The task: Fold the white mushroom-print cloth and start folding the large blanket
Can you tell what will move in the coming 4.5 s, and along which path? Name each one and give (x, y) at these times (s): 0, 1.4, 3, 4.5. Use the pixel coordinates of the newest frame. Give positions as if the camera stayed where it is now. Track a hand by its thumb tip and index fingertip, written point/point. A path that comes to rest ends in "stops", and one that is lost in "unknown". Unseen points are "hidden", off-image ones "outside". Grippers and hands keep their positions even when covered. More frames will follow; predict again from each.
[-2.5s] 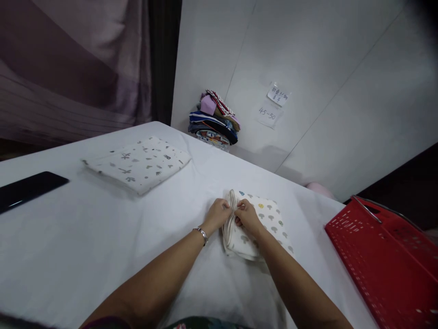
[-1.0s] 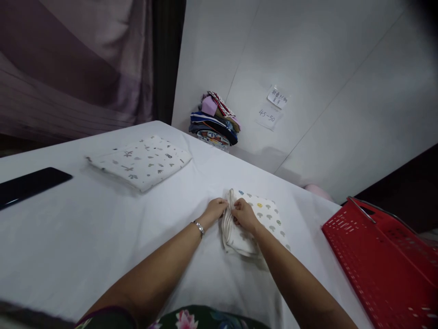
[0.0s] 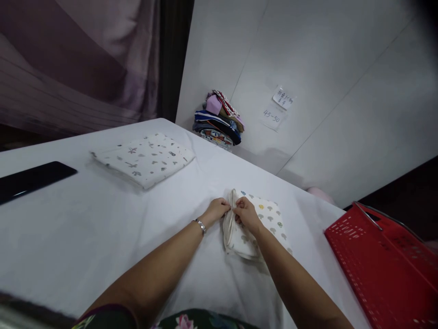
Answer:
right hand: (234, 210)/(236, 204) (239, 195)/(235, 193) (229, 190)/(228, 190) (219, 261)/(221, 236)

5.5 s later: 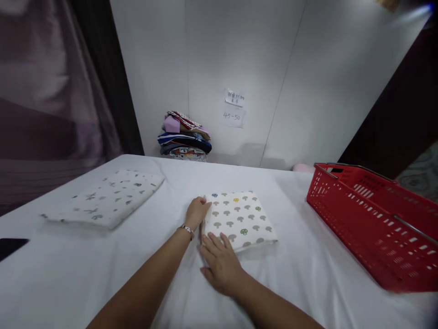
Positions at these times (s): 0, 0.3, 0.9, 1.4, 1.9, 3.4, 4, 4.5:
left hand: (209, 203)/(206, 203) (210, 200)/(206, 204) (209, 196)/(206, 202) (209, 194)/(204, 194) (226, 209)/(220, 201) (235, 255)/(238, 234) (225, 238)/(233, 231) (230, 252)/(234, 235)
right hand: (201, 270)/(198, 247) (201, 272)/(196, 250) (203, 271)/(197, 254) (203, 271)/(197, 253) (203, 274)/(198, 256) (271, 235)/(267, 223) (269, 242)/(264, 225) (269, 241)/(264, 225)

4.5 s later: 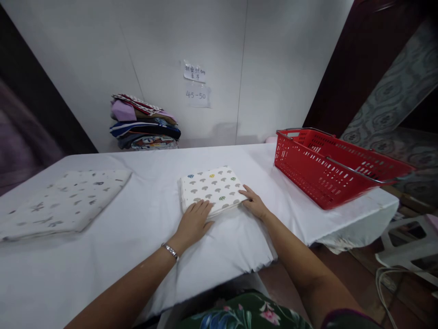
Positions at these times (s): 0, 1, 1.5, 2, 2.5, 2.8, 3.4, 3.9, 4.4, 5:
left hand: (211, 218)/(213, 205) (192, 216)/(207, 205) (191, 216)/(207, 206) (192, 219)/(207, 208) (180, 191)/(182, 182) (188, 179)/(183, 177) (205, 195)/(205, 187) (207, 203)/(204, 194) (207, 187)/(199, 181) (202, 185)/(191, 180)
right hand: (244, 203)/(239, 191) (243, 204)/(237, 191) (230, 211)/(221, 203) (215, 216)/(205, 208) (218, 215)/(204, 208) (213, 218)/(203, 208) (209, 222)/(200, 211) (213, 187)/(210, 179) (218, 184)/(220, 175) (218, 180)/(219, 172)

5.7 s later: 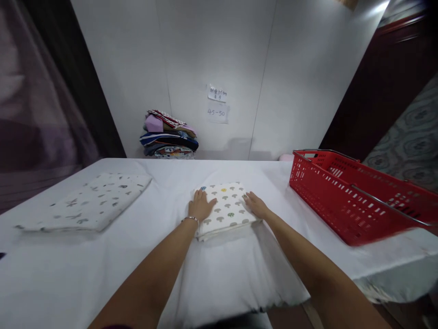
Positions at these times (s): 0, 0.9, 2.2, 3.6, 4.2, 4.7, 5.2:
left hand: (215, 199)/(206, 193) (228, 225)/(229, 219) (227, 223)/(230, 218) (222, 225)/(228, 219) (212, 229)/(218, 219) (214, 232)/(215, 221) (214, 227)/(216, 219)
right hand: (244, 199)/(244, 195) (249, 221)/(244, 215) (249, 219)/(243, 215) (247, 224)/(241, 218) (247, 224)/(241, 218) (244, 224)/(240, 218) (235, 224)/(230, 218)

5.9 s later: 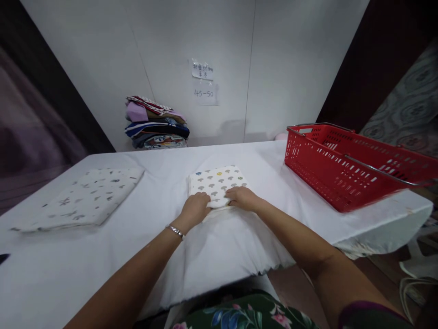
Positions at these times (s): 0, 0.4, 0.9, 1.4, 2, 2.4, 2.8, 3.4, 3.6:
left hand: (208, 207)/(209, 205) (207, 205)/(209, 202) (211, 208)/(214, 208) (217, 207)/(219, 207) (213, 206)/(220, 206) (212, 210)/(220, 209) (211, 210)/(219, 208) (196, 216)/(206, 212) (201, 217)/(207, 212)

